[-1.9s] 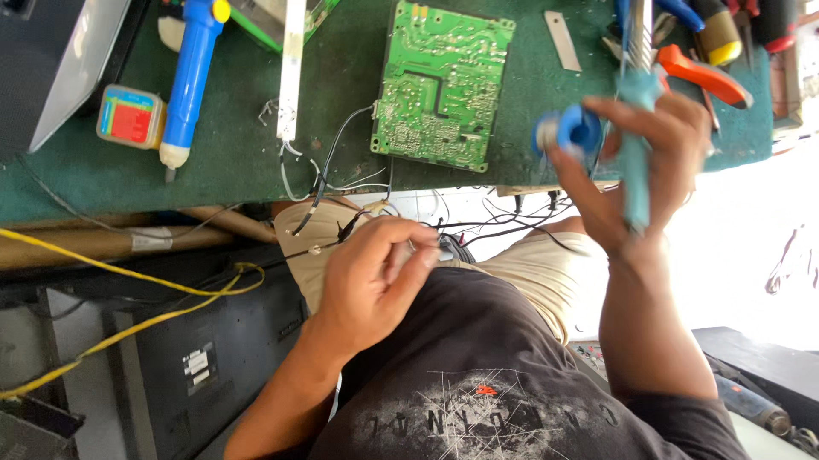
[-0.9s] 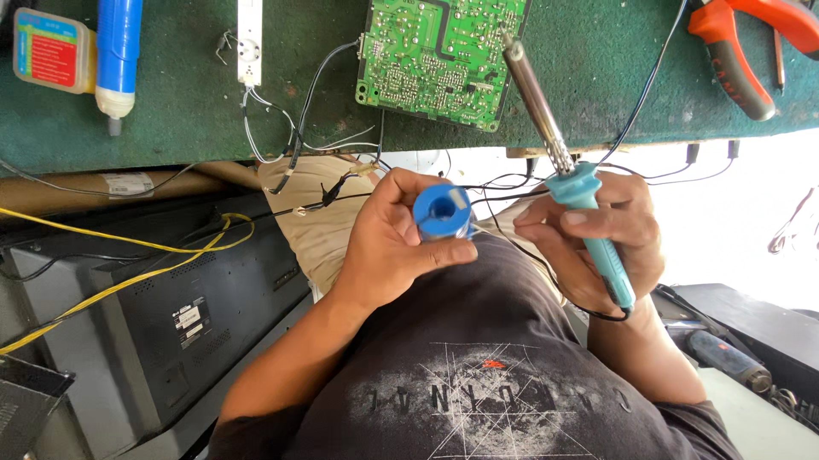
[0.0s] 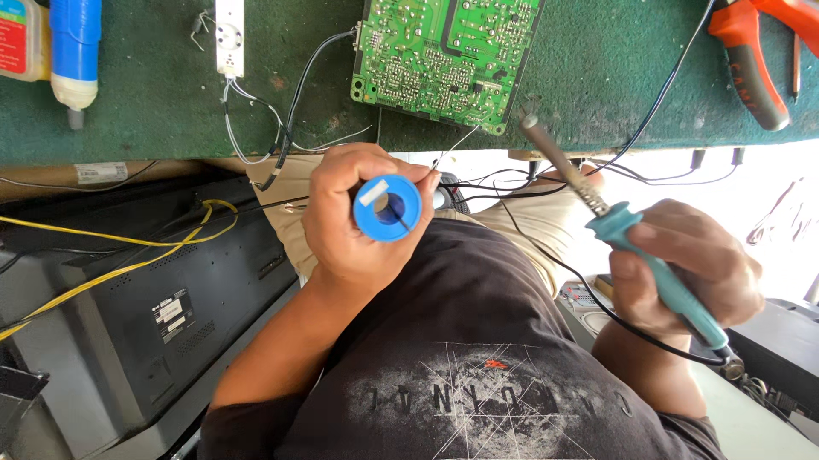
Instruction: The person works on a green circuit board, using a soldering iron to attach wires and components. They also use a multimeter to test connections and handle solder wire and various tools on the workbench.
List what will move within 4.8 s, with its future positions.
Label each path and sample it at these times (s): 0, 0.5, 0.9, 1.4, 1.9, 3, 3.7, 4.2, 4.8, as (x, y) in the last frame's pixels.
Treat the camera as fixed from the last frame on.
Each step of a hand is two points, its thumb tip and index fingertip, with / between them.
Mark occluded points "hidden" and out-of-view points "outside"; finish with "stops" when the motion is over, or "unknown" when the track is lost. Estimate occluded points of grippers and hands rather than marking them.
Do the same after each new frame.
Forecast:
teal-handled soldering iron: (616, 225) (591, 216) (590, 212) (590, 212) (601, 212) (590, 212) (685, 222) (659, 219) (590, 207)
blue solder wire spool: (386, 208) (403, 205) (405, 203) (402, 207) (408, 204) (412, 203) (405, 207) (413, 202) (418, 197)
left hand: (434, 180)/(383, 172) (440, 172)/(402, 166) (441, 171)/(402, 165) (439, 172)/(399, 168) (443, 170)/(404, 166) (444, 169)/(412, 164) (441, 170)/(402, 167) (447, 169)/(413, 161) (446, 164)/(416, 158)
right hand: (629, 251)/(649, 232) (607, 234)/(617, 225) (606, 230)/(616, 222) (605, 229)/(616, 222) (618, 231)/(628, 219) (607, 226)/(615, 221) (712, 251)/(724, 236) (689, 237)/(705, 226) (609, 223)/(617, 215)

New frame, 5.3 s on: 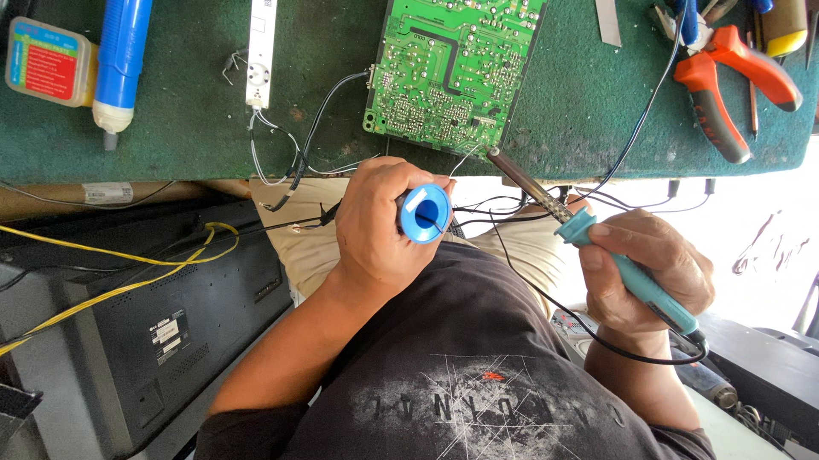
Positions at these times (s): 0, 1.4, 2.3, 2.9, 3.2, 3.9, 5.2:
teal-handled soldering iron: (578, 227) (598, 236) (585, 227) (739, 250) (679, 238) (589, 232) (590, 231)
blue solder wire spool: (424, 213) (419, 213) (418, 213) (405, 217) (412, 213) stops
left hand: (445, 185)/(423, 179) (445, 186)/(419, 181) (442, 184)/(423, 180) (438, 183)/(405, 179) (439, 187)/(412, 180) stops
right hand: (596, 238)/(600, 235) (619, 255)/(627, 246) (612, 242)/(620, 233) (746, 251)/(742, 261) (699, 259)/(716, 252) (608, 251)/(618, 239) (611, 249)/(619, 239)

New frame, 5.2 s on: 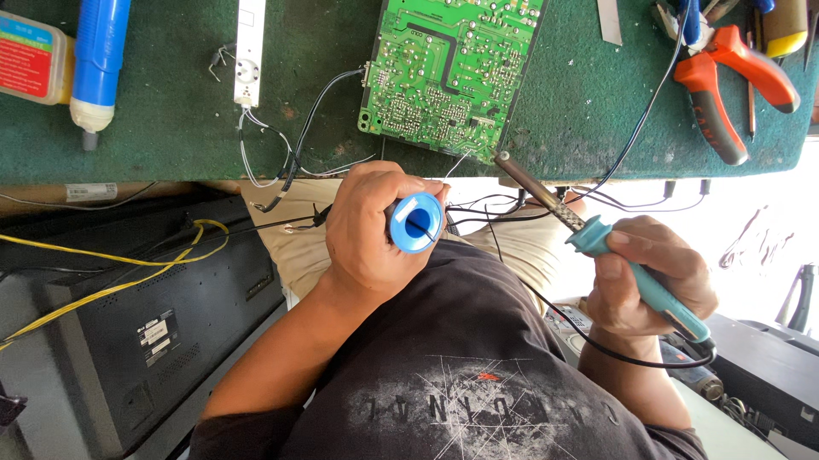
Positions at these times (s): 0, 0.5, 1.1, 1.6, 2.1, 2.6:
teal-handled soldering iron: (591, 235) (600, 238) (758, 265) (580, 264) (670, 240) (700, 249)
blue solder wire spool: (415, 222) (413, 223) (362, 230) (463, 304) (343, 234) (281, 138)
left hand: (443, 190)/(415, 185) (441, 190)/(412, 186) (410, 196)/(358, 197) (510, 319)/(487, 277) (413, 228)/(361, 200) (347, 139)/(301, 112)
right hand: (612, 254)/(620, 243) (628, 255)/(633, 244) (780, 309)/(777, 283) (527, 315)/(584, 313) (598, 271)/(658, 284) (644, 290)/(687, 289)

